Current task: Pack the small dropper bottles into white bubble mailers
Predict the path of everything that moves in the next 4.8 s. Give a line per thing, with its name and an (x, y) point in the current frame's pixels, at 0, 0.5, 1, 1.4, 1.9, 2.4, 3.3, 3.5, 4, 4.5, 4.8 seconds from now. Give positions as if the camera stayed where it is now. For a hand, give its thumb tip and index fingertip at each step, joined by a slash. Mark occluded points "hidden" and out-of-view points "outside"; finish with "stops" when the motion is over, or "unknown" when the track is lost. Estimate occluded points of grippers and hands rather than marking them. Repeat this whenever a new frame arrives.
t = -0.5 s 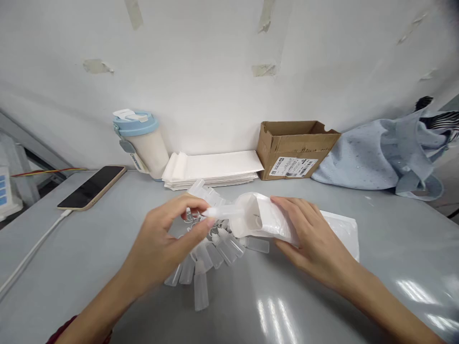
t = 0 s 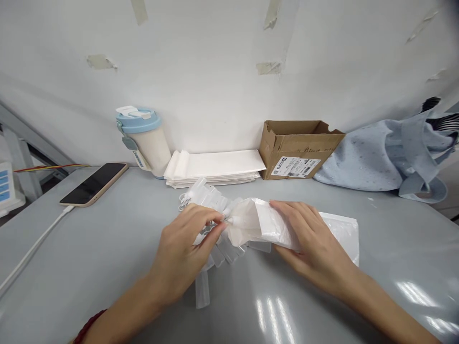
white bubble mailer: (294, 229) (288, 248) (295, 227) (297, 224) (295, 231) (291, 241) (290, 250) (284, 236) (282, 247) (289, 251) (300, 252)
small translucent dropper bottle: (205, 255) (205, 255) (205, 255) (204, 252) (216, 218) hidden hidden hidden hidden hidden hidden
left hand: (220, 223)/(224, 224) (235, 241)/(225, 270) (206, 229)/(217, 232) (189, 230)/(191, 238) (195, 214)/(193, 224) (226, 238)/(235, 237) (235, 257)/(251, 272) (224, 224)/(219, 226) (223, 226)/(218, 260) (236, 256)/(251, 249) (245, 265)/(255, 264)
right hand: (279, 236)/(269, 207) (269, 252)/(253, 226) (277, 233)/(271, 205) (280, 227)/(274, 199) (277, 237)/(265, 209) (272, 247)/(259, 218) (268, 256)/(254, 225) (279, 250)/(267, 214) (268, 250)/(247, 233) (280, 265)/(253, 247) (286, 301)/(254, 285)

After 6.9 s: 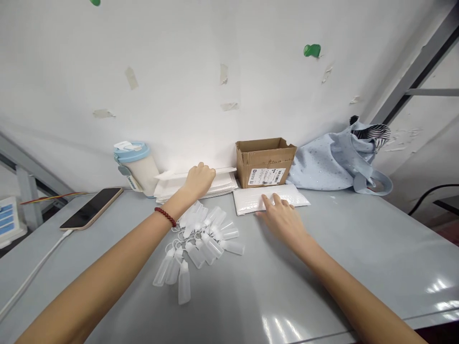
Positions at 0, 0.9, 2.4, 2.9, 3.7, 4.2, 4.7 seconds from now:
white bubble mailer: (270, 198) (255, 197) stops
white bubble mailer: (196, 175) (220, 205) (249, 223) (241, 229) (237, 213) (237, 227) (235, 229)
small translucent dropper bottle: (184, 284) (184, 284) (188, 234) hidden hidden hidden hidden
small translucent dropper bottle: (173, 268) (173, 268) (173, 268) (173, 268) (169, 268) (164, 227) (190, 216)
left hand: (216, 181)/(215, 173) (182, 210)/(188, 198) (173, 227)/(170, 233) (198, 230)/(208, 224) (163, 247)/(155, 254) (157, 212)/(150, 224) (177, 213)/(178, 224)
right hand: (260, 210)/(264, 196) (266, 212)/(246, 194) (253, 230)/(238, 209) (247, 239)/(233, 212) (248, 229)/(242, 199) (244, 239)/(234, 211) (242, 242)/(231, 213)

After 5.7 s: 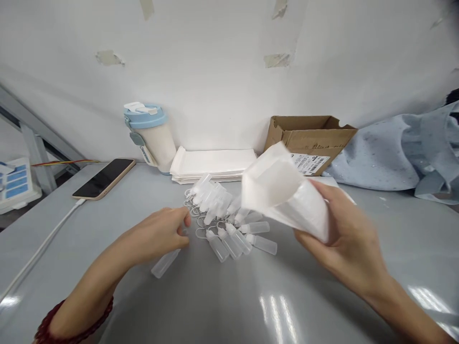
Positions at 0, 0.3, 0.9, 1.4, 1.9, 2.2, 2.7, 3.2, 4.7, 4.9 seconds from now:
white bubble mailer: (298, 198) (282, 220) (282, 232) (288, 233) (280, 229) (277, 232) (293, 235) (321, 248) (319, 185) (311, 183)
small translucent dropper bottle: (166, 262) (175, 244) hidden hidden hidden hidden hidden hidden hidden hidden
left hand: (182, 238)/(187, 232) (183, 217)/(183, 217) (228, 216)/(232, 219) (218, 217)/(227, 212) (213, 203)/(208, 195) (232, 217)/(218, 242) (230, 218)/(226, 252) (245, 245)/(261, 236) (234, 169)/(231, 163) (232, 166)/(230, 160)
right hand: (297, 223)/(300, 184) (283, 235)/(276, 198) (275, 241)/(266, 208) (274, 237)/(269, 204) (278, 241)/(270, 205) (272, 241)/(261, 210) (281, 242)/(257, 228) (291, 257)/(270, 246) (299, 206)/(293, 190) (299, 205)/(294, 190)

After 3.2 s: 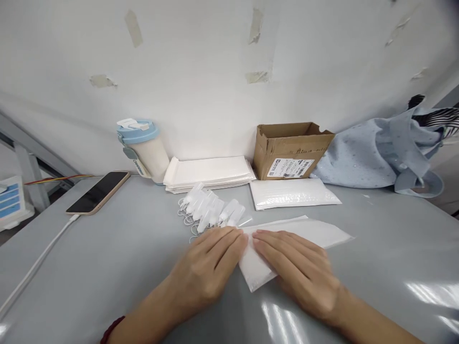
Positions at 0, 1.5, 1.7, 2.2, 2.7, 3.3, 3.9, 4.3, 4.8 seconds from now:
white bubble mailer: (290, 247) (303, 188) (296, 187) stops
white bubble mailer: (209, 170) (209, 170) (209, 170) (207, 168) (263, 192) (276, 236) (284, 228) stops
left hand: (235, 250)/(249, 240) (226, 177)/(223, 171) (225, 174)/(222, 168) (227, 168)/(225, 171) (263, 207)/(253, 211) (226, 232)/(233, 224) (202, 209)/(201, 215) (188, 201)/(187, 191) (186, 200)/(185, 200)
right hand: (275, 258)/(257, 249) (288, 209)/(283, 194) (289, 208)/(283, 194) (285, 199)/(293, 173) (301, 205)/(280, 190) (269, 254)/(253, 206) (281, 237)/(264, 214) stops

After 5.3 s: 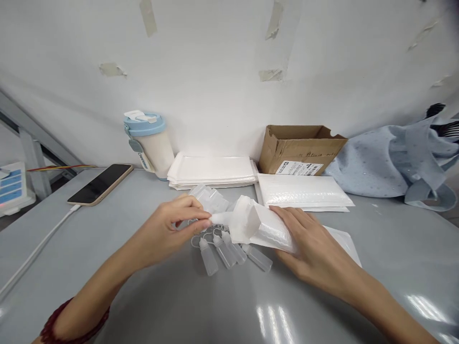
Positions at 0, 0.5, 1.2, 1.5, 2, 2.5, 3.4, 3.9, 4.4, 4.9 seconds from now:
white bubble mailer: (293, 233) (289, 222) (295, 229) (285, 247) (292, 262) (290, 245) (293, 250) (307, 261) (308, 261) (303, 256)
small translucent dropper bottle: (235, 248) (235, 248) (215, 224) (234, 229) hidden hidden hidden hidden hidden hidden
small translucent dropper bottle: (204, 196) (204, 196) (204, 196) (204, 196) (204, 196) (202, 203) (240, 225) (248, 240) (246, 241) hidden
left hand: (210, 219)/(214, 229) (212, 221)/(219, 216) (195, 218)/(196, 224) (215, 224)/(218, 232) (242, 257)/(249, 282) (206, 207)/(203, 200) (230, 233)/(240, 215) (239, 245)/(253, 244) (237, 244)/(246, 252) (211, 214)/(210, 201)
right hand: (282, 246)/(268, 211) (283, 236)/(276, 201) (282, 239)/(271, 207) (276, 258)/(257, 222) (268, 271)/(247, 229) (275, 251)/(261, 215) (272, 256)/(256, 219) (264, 256)/(252, 225) (268, 258)/(252, 224) (267, 255)/(257, 216)

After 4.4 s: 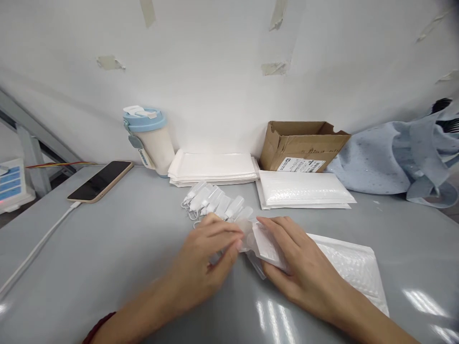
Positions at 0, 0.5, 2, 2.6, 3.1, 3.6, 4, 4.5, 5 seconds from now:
white bubble mailer: (312, 258) (306, 252) (296, 282) (263, 255) (278, 267) (274, 259) (289, 250) (307, 251) (322, 219)
left hand: (239, 241)/(248, 249) (213, 211)/(212, 198) (241, 281)/(256, 265) (239, 247)/(229, 260) (238, 260)/(225, 265) (239, 242)/(230, 259) (225, 229)/(235, 245) (242, 274)/(259, 258) (267, 240)/(259, 255)
right hand: (270, 255)/(255, 221) (269, 252)/(260, 213) (302, 301)/(281, 250) (266, 263)/(252, 236) (258, 286)/(232, 253) (271, 280)/(245, 248) (275, 262)/(252, 242) (277, 287)/(255, 278) (290, 253)/(295, 237)

